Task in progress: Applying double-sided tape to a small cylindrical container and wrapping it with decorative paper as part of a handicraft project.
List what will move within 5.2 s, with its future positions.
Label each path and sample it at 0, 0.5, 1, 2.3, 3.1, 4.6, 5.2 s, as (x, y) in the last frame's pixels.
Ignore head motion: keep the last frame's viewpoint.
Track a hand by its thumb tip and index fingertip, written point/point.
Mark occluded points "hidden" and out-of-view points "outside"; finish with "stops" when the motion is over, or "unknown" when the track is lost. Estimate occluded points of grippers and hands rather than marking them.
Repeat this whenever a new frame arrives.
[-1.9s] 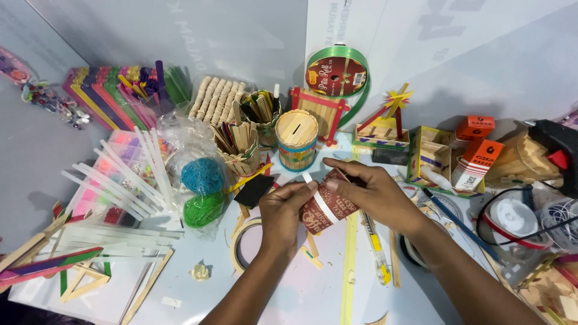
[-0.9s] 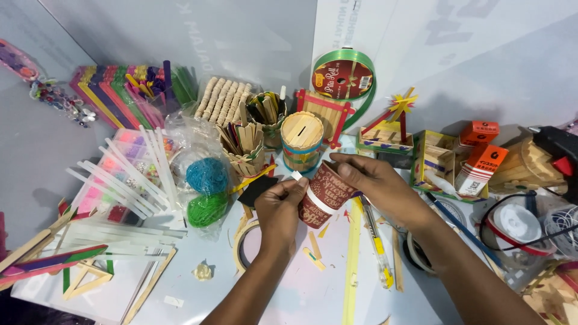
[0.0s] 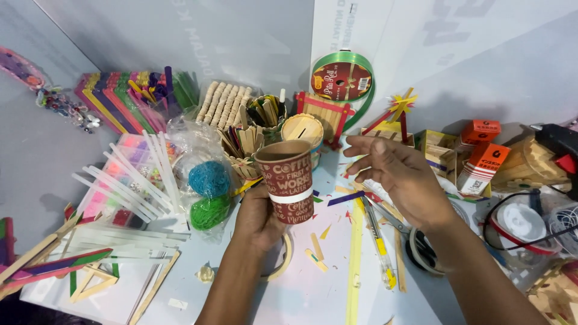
maroon printed paper cup: (288, 182) (294, 182) (329, 192) (335, 195) (333, 201) (323, 197) (323, 197)
white tape backing strip: (291, 198) (297, 201) (309, 202) (320, 205) (320, 206) (310, 202) (307, 203)
left hand: (286, 187)/(292, 174) (283, 187)/(288, 171) (304, 178)/(308, 184) (315, 185)/(316, 192) (306, 183)/(310, 193) (296, 178)/(301, 187) (294, 178)/(299, 187)
right hand: (381, 144)/(350, 137) (375, 144)/(347, 147) (341, 207)/(340, 150) (356, 205)/(347, 167) (338, 189)/(328, 171) (336, 205)/(335, 169) (328, 211)/(328, 173)

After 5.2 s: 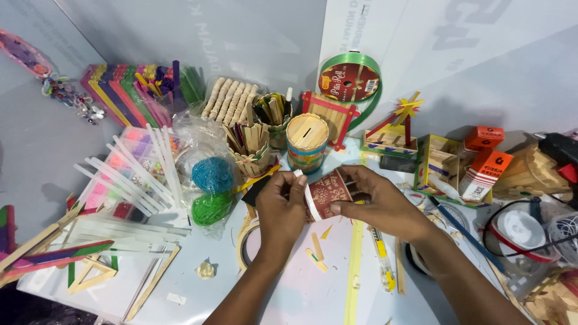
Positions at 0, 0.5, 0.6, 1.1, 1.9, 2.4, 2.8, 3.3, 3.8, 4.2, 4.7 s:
maroon printed paper cup: (326, 196) (341, 200) (338, 203) (334, 210) (335, 215) (336, 206) (333, 206) (330, 202) (327, 200) (328, 200) (336, 188)
white tape backing strip: (310, 201) (325, 207) (325, 208) (323, 209) (326, 213) (322, 208) (317, 206) (315, 203) (309, 201) (311, 197) (368, 245)
left hand: (299, 176)/(303, 185) (322, 187)/(321, 192) (321, 186)/(320, 191) (324, 189)/(321, 193) (321, 197)/(325, 197) (318, 195)/(320, 194) (315, 188)/(317, 188) (312, 184)/(315, 186) (305, 181)/(309, 183) (313, 179)/(315, 177) (329, 186)/(316, 168)
right hand: (331, 210)/(332, 172) (337, 214)/(331, 179) (331, 197)/(330, 176) (328, 187)/(327, 189) (327, 184)/(324, 190) (327, 224)/(328, 173) (339, 227)/(329, 183) (341, 228)/(334, 166) (339, 221)/(334, 169) (338, 222)/(336, 173) (348, 215)/(354, 164)

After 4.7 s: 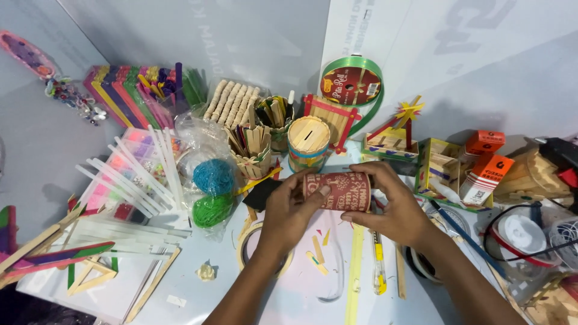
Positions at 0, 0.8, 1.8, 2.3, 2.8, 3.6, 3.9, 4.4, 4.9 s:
maroon printed paper cup: (336, 191) (292, 153) (347, 201) (352, 204) (352, 204) (350, 204) (351, 204) (351, 204) (351, 194)
yellow utility knife: (378, 259) (378, 259) (406, 247) (375, 242) (369, 239) (366, 236) (364, 236) (364, 237) (375, 241)
left hand: (329, 189)/(317, 171) (281, 184)/(273, 147) (344, 225)/(326, 192) (343, 228)/(334, 192) (343, 226)/(337, 196) (343, 227)/(334, 197) (343, 227)/(335, 197) (346, 228)/(335, 191) (346, 213)/(330, 176)
right hand: (349, 218)/(355, 167) (381, 220)/(385, 222) (393, 228)/(382, 209) (365, 248)/(350, 236) (360, 255)/(358, 227) (358, 254)/(358, 227) (357, 254)/(357, 228) (356, 255)/(357, 229) (362, 259)/(356, 223)

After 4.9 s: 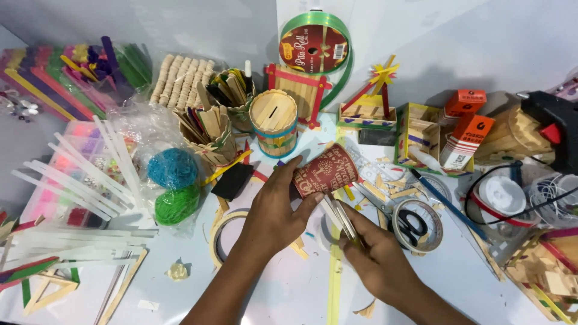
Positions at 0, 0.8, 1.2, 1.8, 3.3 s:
yellow utility knife: (349, 226) (339, 213) stops
left hand: (320, 194)/(301, 154) (318, 197)/(303, 171) (318, 197)/(302, 170) (319, 197)/(304, 170) (323, 200)/(310, 167)
right hand: (342, 239)/(334, 202) (344, 233)/(343, 199) stops

